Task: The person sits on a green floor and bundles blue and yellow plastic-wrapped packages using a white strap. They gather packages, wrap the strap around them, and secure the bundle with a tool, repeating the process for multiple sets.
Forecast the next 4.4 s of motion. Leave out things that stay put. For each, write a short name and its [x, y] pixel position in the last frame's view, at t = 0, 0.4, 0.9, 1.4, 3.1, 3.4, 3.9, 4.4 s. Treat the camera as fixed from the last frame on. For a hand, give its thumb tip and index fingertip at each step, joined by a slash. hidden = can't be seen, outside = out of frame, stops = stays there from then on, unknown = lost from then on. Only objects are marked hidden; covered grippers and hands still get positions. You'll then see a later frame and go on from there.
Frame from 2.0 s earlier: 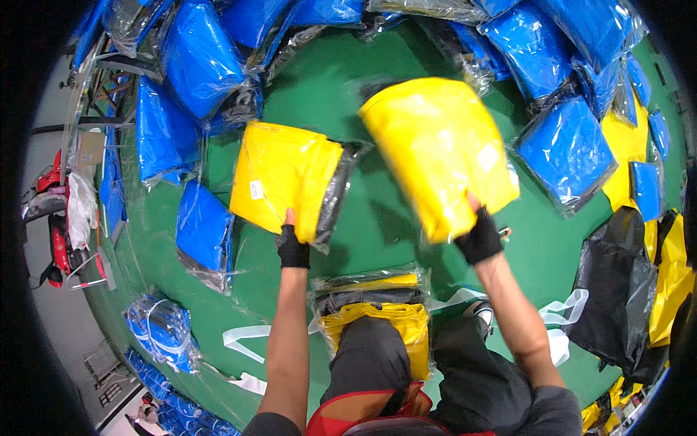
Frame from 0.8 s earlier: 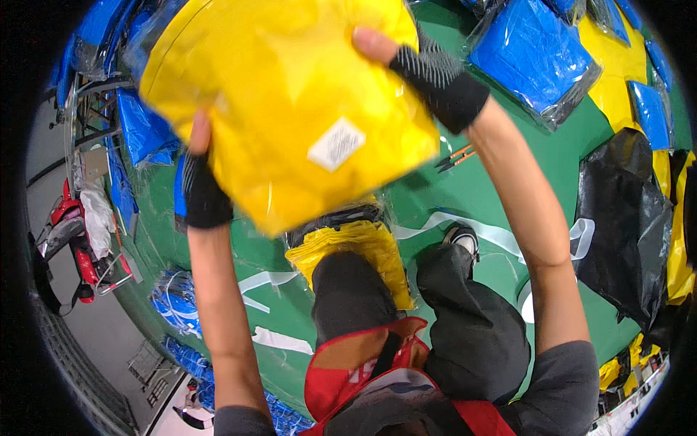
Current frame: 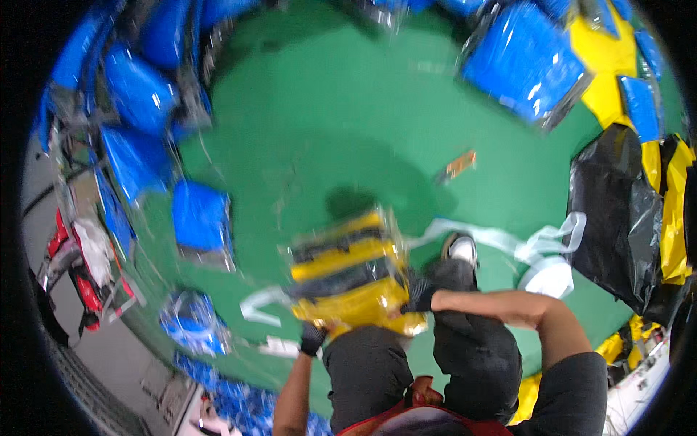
yellow and black wrapped package: [346, 283] [345, 246] hidden hidden hidden hidden hidden hidden
yellow and black wrapped package: [354, 305] [368, 277] [368, 277] [368, 277] [368, 277] [368, 277] [368, 277] hidden
yellow and black wrapped package: hidden hidden hidden hidden [343, 156] [346, 177] [294, 199] [356, 324]
yellow and black wrapped package: hidden hidden hidden outside hidden hidden [346, 278] [344, 277]
left hand: [330, 322]/[326, 314] [333, 294]/[327, 289] [272, 248]/[265, 241] outside [289, 171]/[299, 165] [303, 201]/[313, 190] [273, 268]/[267, 249] [350, 353]/[347, 329]
right hand: [391, 318]/[384, 285] [409, 285]/[409, 265] [647, 194]/[626, 192] unknown

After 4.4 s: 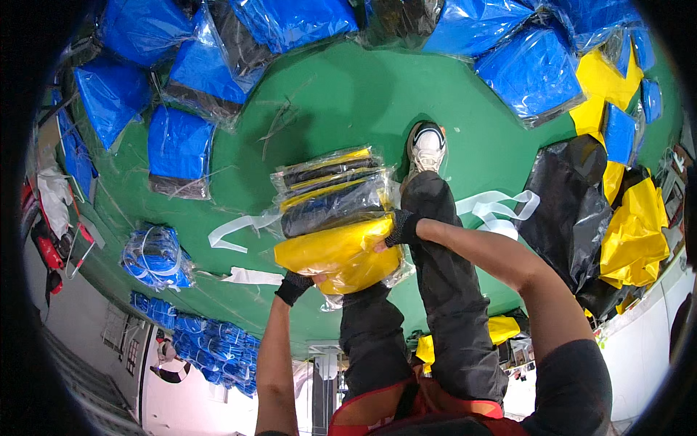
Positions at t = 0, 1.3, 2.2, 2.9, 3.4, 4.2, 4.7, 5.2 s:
yellow and black wrapped package: [338, 253] [344, 206] stops
blue wrapped package with label: hidden hidden [615, 19] [650, 87] hidden outside stops
blue and black wrapped package: hidden outside outside [432, 46] hidden hidden hidden hidden
left hand: [326, 280]/[322, 257] [287, 196]/[282, 181] unknown
right hand: [378, 254]/[372, 233] [500, 245]/[494, 246] unknown

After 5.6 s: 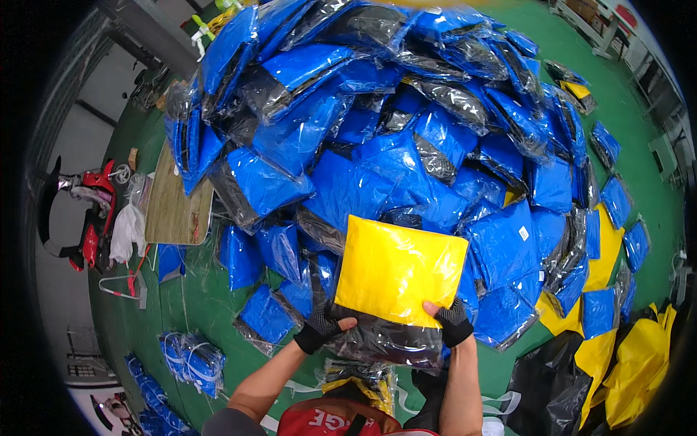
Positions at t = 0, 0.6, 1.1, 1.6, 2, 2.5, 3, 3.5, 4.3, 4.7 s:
yellow and black wrapped package: [397, 289] [431, 267] [511, 232] [497, 224] [496, 235] [456, 237] [438, 232] [350, 325] [304, 408] [384, 420]
blue and black wrapped package: [300, 133] [287, 130] [347, 174] [354, 205] [362, 248] hidden hidden hidden hidden hidden
left hand: [356, 321]/[352, 288] [345, 140]/[337, 139] [410, 249]/[409, 252] [375, 241]/[354, 227] [353, 257]/[355, 253] [411, 217]/[418, 200] [327, 177]/[355, 191] [278, 340]/[288, 299] [271, 385]/[277, 369] [333, 404]/[328, 381]
right hand: [430, 304]/[431, 285] [463, 296]/[455, 294] [522, 281]/[509, 265] [498, 280]/[496, 267] [489, 283]/[483, 269] [470, 287]/[462, 271] [457, 266]/[446, 258] [352, 385]/[360, 347] outside/[321, 417] outside/[396, 427]

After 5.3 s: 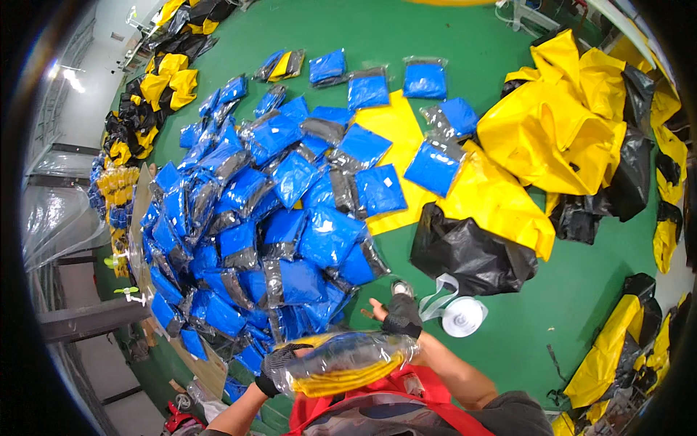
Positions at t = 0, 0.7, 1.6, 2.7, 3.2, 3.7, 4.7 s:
yellow and black wrapped package: [346, 363] [376, 75] [314, 51] [354, 69] [366, 225] [351, 359] [358, 378]
yellow and black wrapped package: [284, 65] [284, 65] [284, 65] [328, 109] [335, 277] [341, 313] [345, 340]
left hand: [311, 367]/[312, 354] [354, 82]/[356, 80] [309, 44]/[318, 54] [381, 48]/[385, 75] [448, 206]/[454, 235] [346, 372]/[339, 375] [346, 395]/[346, 389]
right hand: [377, 308]/[369, 313] [399, 49]/[410, 47] [319, 41]/[323, 40] [311, 38]/[316, 50] [250, 224]/[284, 274] [350, 341]/[359, 344] [356, 350]/[362, 343]

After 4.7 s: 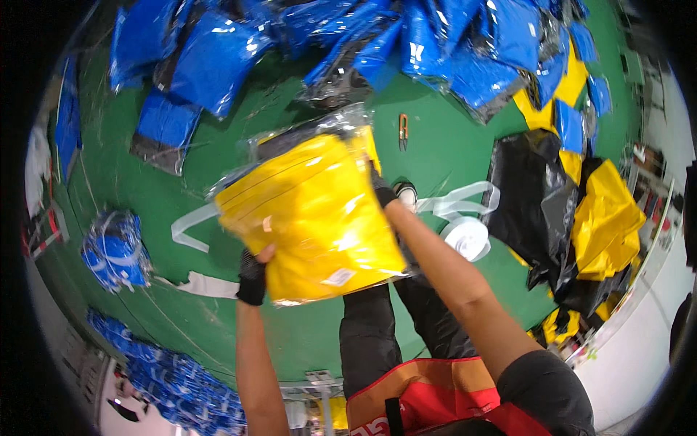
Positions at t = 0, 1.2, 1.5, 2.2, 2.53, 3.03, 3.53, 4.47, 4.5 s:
yellow and black wrapped package: [310, 220] [285, 229] [279, 236] [279, 208] [292, 184] [296, 176] [283, 209] [290, 180] [290, 180]
yellow and black wrapped package: [327, 131] [313, 159] [286, 178] [274, 174] [288, 166] [294, 157] [281, 178] hidden hidden
white strap: [446, 203] [446, 203] [446, 203] [446, 203] [446, 203] [446, 203] [446, 203] [446, 203] [359, 188]
left hand: [271, 247]/[269, 230] [253, 258]/[246, 236] [258, 260]/[250, 243] [264, 217]/[247, 189] [278, 177]/[267, 159] [281, 167]/[270, 151] [223, 201]/[238, 195] [283, 159]/[279, 141] [284, 159]/[279, 142]
right hand: [351, 164]/[353, 160] [330, 237]/[350, 180] [316, 251]/[345, 198] [291, 243]/[333, 189] [291, 189]/[337, 158] [293, 181]/[339, 154] [331, 173]/[341, 166] [356, 185]/[353, 186] [370, 191]/[355, 197]

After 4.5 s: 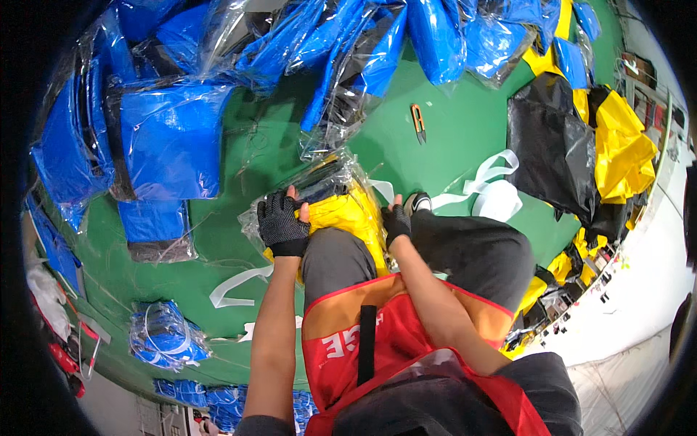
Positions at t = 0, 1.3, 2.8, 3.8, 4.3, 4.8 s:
white strap: [383, 191] [433, 188] [361, 253] [353, 243] [342, 256] [340, 251]
left hand: [305, 206]/[291, 188] [246, 264]/[255, 262] [367, 286]/[356, 250] [333, 324]/[317, 314] [336, 326]/[314, 316] [327, 321]/[314, 310]
right hand: [399, 195]/[383, 203] [447, 187]/[441, 192] [347, 307]/[331, 278] [492, 284]/[495, 274] [362, 173]/[350, 154] [358, 268]/[348, 266]

